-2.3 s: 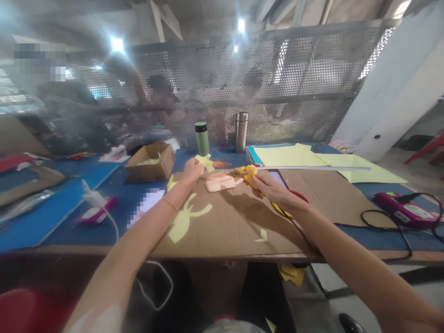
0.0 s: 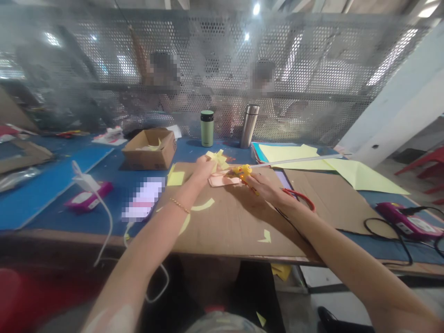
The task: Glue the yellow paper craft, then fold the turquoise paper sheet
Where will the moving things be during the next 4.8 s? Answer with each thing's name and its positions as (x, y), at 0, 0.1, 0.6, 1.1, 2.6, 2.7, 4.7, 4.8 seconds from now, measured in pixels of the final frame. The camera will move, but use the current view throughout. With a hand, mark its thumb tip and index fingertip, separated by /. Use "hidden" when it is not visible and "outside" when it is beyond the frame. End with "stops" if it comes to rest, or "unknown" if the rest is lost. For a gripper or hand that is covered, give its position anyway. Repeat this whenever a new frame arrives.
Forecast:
yellow hot glue gun: (244, 173) (245, 173) (243, 173) (244, 172) hidden (310, 182) stops

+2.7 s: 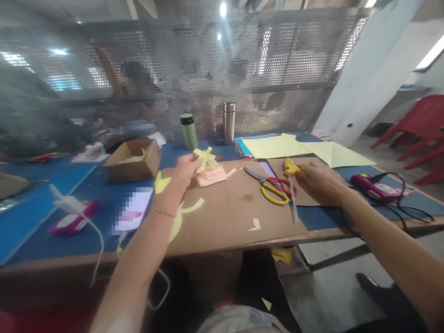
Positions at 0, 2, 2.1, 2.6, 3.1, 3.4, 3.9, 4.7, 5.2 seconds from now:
yellow paper bow: (205, 157) hidden (208, 159) (208, 157) (208, 160) (208, 161) (212, 151) (213, 174) (213, 177)
left hand: (205, 162)/(202, 162) (201, 175)/(203, 176) (202, 175)/(203, 177) (205, 175)/(205, 176) (205, 176)/(205, 177) (204, 178)/(207, 177) (205, 180)/(206, 180) stops

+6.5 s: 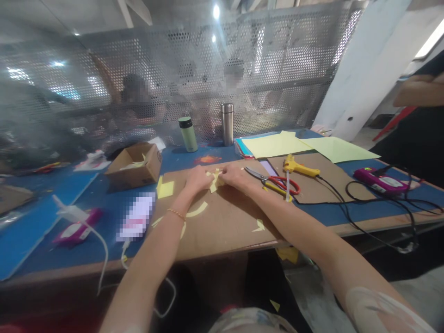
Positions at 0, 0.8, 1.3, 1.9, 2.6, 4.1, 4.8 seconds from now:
right hand: (221, 177)/(220, 178) (222, 178)/(221, 179) (223, 169)/(223, 173) (224, 177)/(221, 180) stops

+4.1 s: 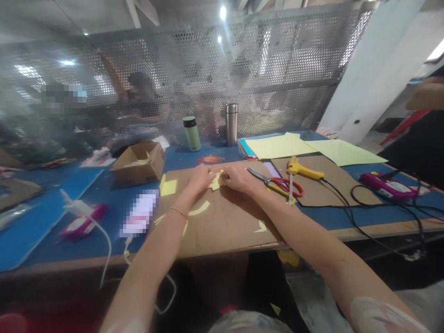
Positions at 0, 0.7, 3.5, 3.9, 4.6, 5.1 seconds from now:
right hand: (226, 177)/(223, 182) (227, 178)/(223, 182) (234, 153)/(242, 170) (229, 173)/(224, 177) (227, 172)/(231, 174) (232, 160)/(239, 167)

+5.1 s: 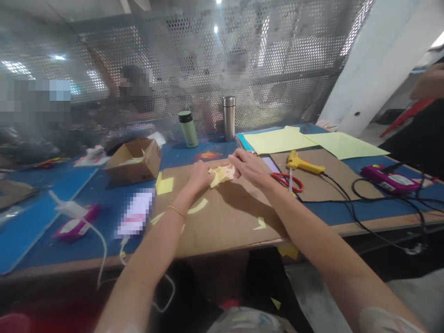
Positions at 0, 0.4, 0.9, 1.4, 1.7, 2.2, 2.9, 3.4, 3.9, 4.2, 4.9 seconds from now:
yellow paper bow: (219, 175) (220, 175) (220, 175) (220, 176) (221, 175) (221, 176) (219, 175) (217, 175) (211, 181) (208, 186) (208, 170)
small peach paper bag: (225, 173) (226, 173) (227, 173) (226, 174) (227, 173) (227, 174) (225, 173) (222, 172) (220, 182) (217, 191) (217, 167)
left hand: (215, 174)/(214, 172) (211, 173)/(213, 173) (211, 174)/(212, 174) (212, 174)/(214, 174) (213, 174)/(214, 175) (212, 174)/(213, 176) (213, 170)/(209, 172) (211, 169)/(205, 173) (209, 173)/(201, 179) (210, 177)/(204, 181) (203, 163)/(200, 167)
right hand: (229, 157)/(237, 164) (231, 151)/(244, 161) (228, 156)/(241, 165) (205, 221)/(227, 221) (207, 207)/(222, 216) (238, 171)/(237, 175) (229, 169)/(229, 171) (233, 163)/(228, 164) (232, 177)/(226, 176) (227, 189)/(224, 187) (234, 160)/(232, 162)

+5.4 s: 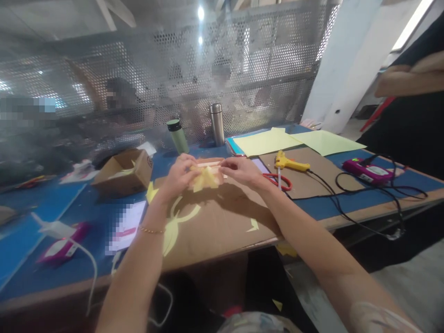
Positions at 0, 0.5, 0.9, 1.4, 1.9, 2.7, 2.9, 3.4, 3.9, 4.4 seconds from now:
yellow paper bow: (206, 178) (206, 180) (205, 180) (205, 181) (202, 182) (199, 191) (199, 190) (200, 192) (202, 194) (203, 194)
small peach paper bag: (212, 171) (212, 174) (213, 174) (213, 175) (212, 176) (210, 187) (209, 187) (210, 188) (212, 191) (214, 192)
left hand: (199, 170)/(197, 172) (201, 172)/(199, 175) (202, 172)/(200, 173) (202, 173)/(200, 175) (199, 173)/(198, 176) (201, 180)/(198, 183) (201, 181)/(199, 184) (203, 182)/(200, 184) (206, 184)/(204, 186) (206, 185)/(205, 187)
right hand: (221, 169)/(221, 173) (216, 174)/(224, 180) (217, 175)/(223, 180) (216, 173)/(219, 176) (224, 167)/(220, 169) (229, 191)/(221, 197) (225, 189)/(220, 195) (223, 196)/(224, 199) (225, 204)/(226, 205) (228, 204)/(228, 206)

